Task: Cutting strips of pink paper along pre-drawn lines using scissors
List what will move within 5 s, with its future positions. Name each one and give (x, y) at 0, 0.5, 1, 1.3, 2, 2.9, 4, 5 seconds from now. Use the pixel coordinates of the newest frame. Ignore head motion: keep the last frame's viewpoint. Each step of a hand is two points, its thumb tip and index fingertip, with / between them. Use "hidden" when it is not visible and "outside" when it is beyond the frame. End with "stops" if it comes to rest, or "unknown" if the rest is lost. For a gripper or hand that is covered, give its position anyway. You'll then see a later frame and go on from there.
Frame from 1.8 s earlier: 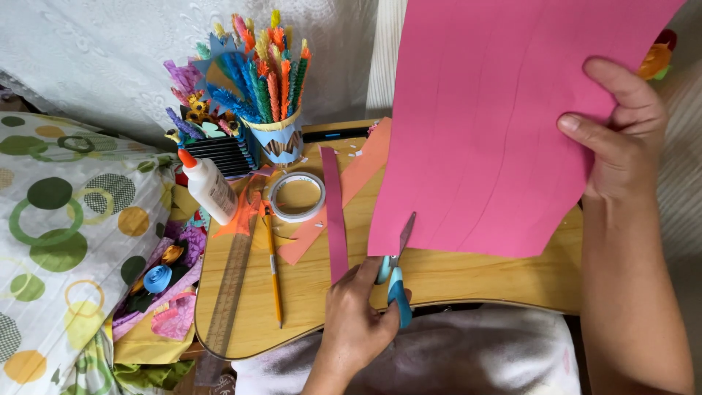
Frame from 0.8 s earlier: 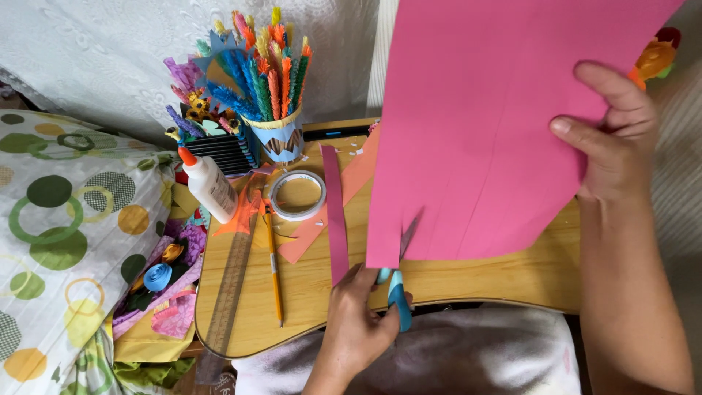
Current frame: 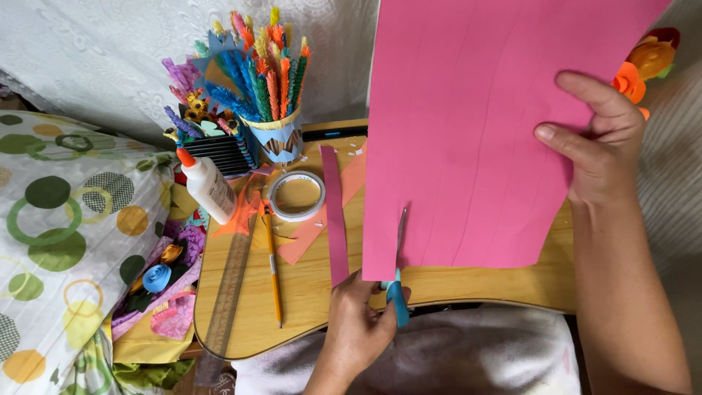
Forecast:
blue-handled scissors: (397, 269) (395, 267) (397, 264) (398, 265) (396, 262) (396, 260) (392, 257) (392, 254)
large pink paper sheet: (483, 126) (481, 127) (482, 132) (483, 133) (477, 135) (479, 140) (471, 147) (467, 160)
left hand: (403, 291)/(396, 290) (404, 290)/(391, 294) (404, 290)/(380, 304) (404, 290)/(386, 298) (404, 286)/(387, 265) (395, 285)/(384, 298) (388, 294)/(383, 301) (386, 286)/(371, 295)
right hand: (537, 133)/(566, 79) (529, 144)/(558, 94) (528, 153)/(559, 106) (531, 151)/(563, 105) (521, 168)/(548, 124) (521, 173)/(550, 130) (511, 186)/(534, 146) (505, 201)/(524, 165)

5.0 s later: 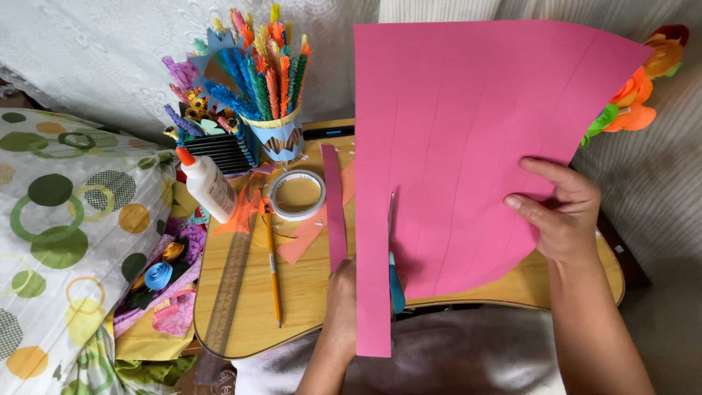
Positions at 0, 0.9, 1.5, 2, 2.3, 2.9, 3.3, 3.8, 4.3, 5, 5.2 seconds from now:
blue-handled scissors: (392, 253) (393, 254) (395, 254) (390, 251) (388, 251) (388, 250) (385, 250) (386, 248) (383, 247) (384, 242) (383, 241)
large pink paper sheet: (469, 159) (469, 173) (473, 174) (460, 189) (459, 191) (455, 199) (448, 208) (450, 208) (443, 215) stops
left hand: (386, 285)/(371, 295) (377, 280)/(370, 288) (381, 286)/(378, 295) (378, 286)/(378, 296) (379, 289)/(380, 298) (378, 294)/(385, 299) (377, 287)/(376, 291) (383, 283)/(380, 291) (376, 284)/(379, 290) (378, 280)/(368, 276) (380, 283)/(375, 278)
right hand: (508, 200)/(527, 164) (508, 213)/(528, 175) (511, 216)/(531, 177) (502, 222)/(519, 185) (498, 227)/(514, 188) (494, 231)/(508, 193) (487, 237)/(501, 201) (486, 240)/(500, 203) (483, 244)/(495, 209) stops

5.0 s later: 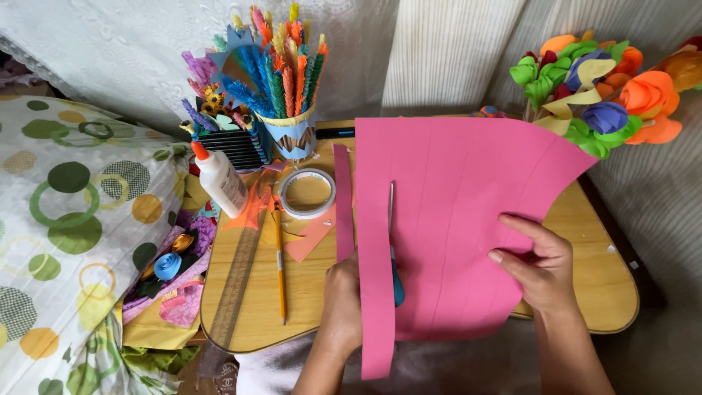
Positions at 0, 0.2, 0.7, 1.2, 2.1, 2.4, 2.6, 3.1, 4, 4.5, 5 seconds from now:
blue-handled scissors: (393, 246) (392, 244) (393, 243) (393, 234) (399, 183) (403, 176) (405, 171) (401, 162) (395, 144) (394, 144) (364, 154)
large pink paper sheet: (455, 224) (456, 224) (455, 228) (454, 223) (465, 206) (466, 205) (466, 204) (462, 206) (459, 209) stops
left hand: (385, 283)/(376, 278) (387, 286)/(382, 281) (382, 277)/(382, 270) (387, 267)/(388, 245) (399, 218)/(388, 226) (396, 211)/(395, 213) (398, 207)/(399, 208) (401, 197)/(390, 195) (405, 181)/(394, 182) (385, 187)/(377, 182) (358, 179)/(352, 170)
right hand: (491, 254)/(504, 219) (491, 255)/(505, 219) (491, 258)/(503, 223) (491, 254)/(503, 218) (496, 228)/(514, 194) (496, 226)/(513, 192) (497, 225)/(514, 191) (491, 224)/(507, 188) (480, 223)/(493, 187) (479, 222)/(489, 188) (480, 218)/(483, 179)

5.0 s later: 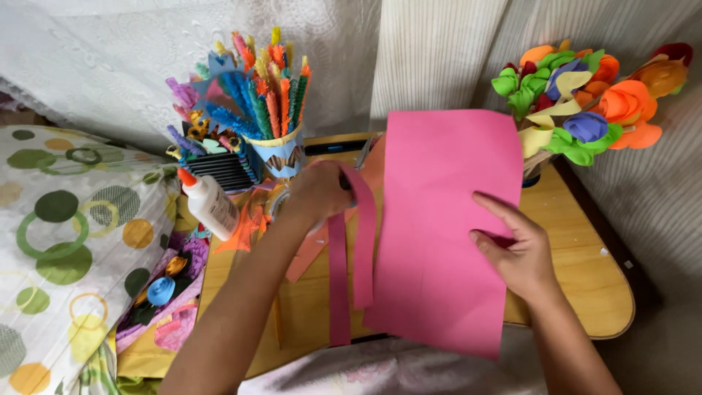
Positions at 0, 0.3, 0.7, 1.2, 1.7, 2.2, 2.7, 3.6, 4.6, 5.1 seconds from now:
blue-handled scissors: (353, 176) (334, 177) (296, 179) (399, 317) (406, 300) (410, 300) (412, 299) (413, 299) (407, 302) (404, 302)
large pink paper sheet: (448, 228) (461, 221) (481, 180) (513, 116) (514, 121) (512, 134) (514, 137) (515, 138) (489, 145) (486, 146)
pink paper strip: (365, 225) (342, 255) (355, 248) stops
left hand: (348, 201)/(342, 191) (311, 183)/(308, 183) (262, 199)/(272, 199) (407, 342)/(395, 301) (413, 331)/(401, 279) (416, 330)/(405, 271) (418, 330)/(405, 271) (420, 328)/(417, 297) (411, 328)/(411, 297) (416, 328)/(410, 304)
right hand: (472, 236)/(472, 197) (486, 231)/(488, 193) (505, 206)/(513, 178) (542, 143)/(572, 99) (566, 116)/(601, 56) (564, 128)/(599, 71) (562, 134)/(599, 78) (563, 139)/(601, 81) (529, 156)/(555, 107) (525, 158)/(552, 108)

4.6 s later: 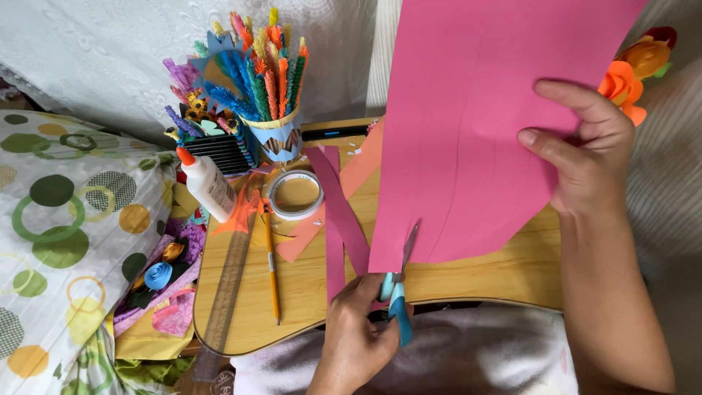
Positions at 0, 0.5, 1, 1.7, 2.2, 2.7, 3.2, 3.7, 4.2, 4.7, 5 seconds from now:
large pink paper sheet: (480, 126) (478, 127) (474, 135) (477, 137) (472, 143) (464, 146) (468, 148) (458, 149) (457, 151) (459, 155) (452, 159)
left hand: (403, 307)/(402, 277) (407, 308)/(401, 284) (401, 306)/(393, 295) (401, 311)/(403, 290) (403, 306)/(385, 310) (390, 306)/(379, 313) (402, 303)/(386, 318) (403, 302)/(383, 305) (400, 294)/(382, 306) (393, 300)/(383, 308) (396, 292)/(383, 297)
right hand: (519, 136)/(545, 87) (515, 139)/(543, 88) (507, 160)/(531, 112) (511, 160)/(539, 115) (506, 174)/(531, 130) (498, 182)/(520, 138) (502, 183)/(524, 138) (491, 195)/(509, 154) (482, 189)/(498, 152) (483, 193)/(498, 157) (479, 204)/(494, 168)

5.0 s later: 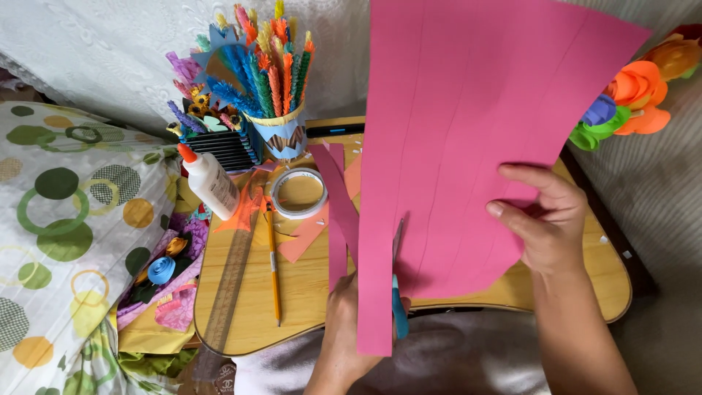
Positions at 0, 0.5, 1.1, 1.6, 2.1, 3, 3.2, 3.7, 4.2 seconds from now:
large pink paper sheet: (463, 160) (465, 168) (464, 174) (460, 191) (463, 202) (457, 215) (457, 218) (449, 225) (451, 232)
left hand: (400, 296)/(387, 301) (392, 305)/(385, 318) (399, 298)/(380, 310) (400, 300)/(381, 312) (400, 302)/(382, 310) (400, 303)/(384, 308) (400, 307)/(385, 310) (398, 301)/(384, 303) (401, 303)/(388, 302)
right hand: (490, 208)/(506, 171) (491, 213)/(507, 177) (488, 218)/(504, 185) (484, 231)/(499, 197) (484, 235)/(499, 202) (475, 254)/(490, 218) (476, 255)/(491, 219) (474, 259)/(482, 227) (475, 265)/(484, 233)

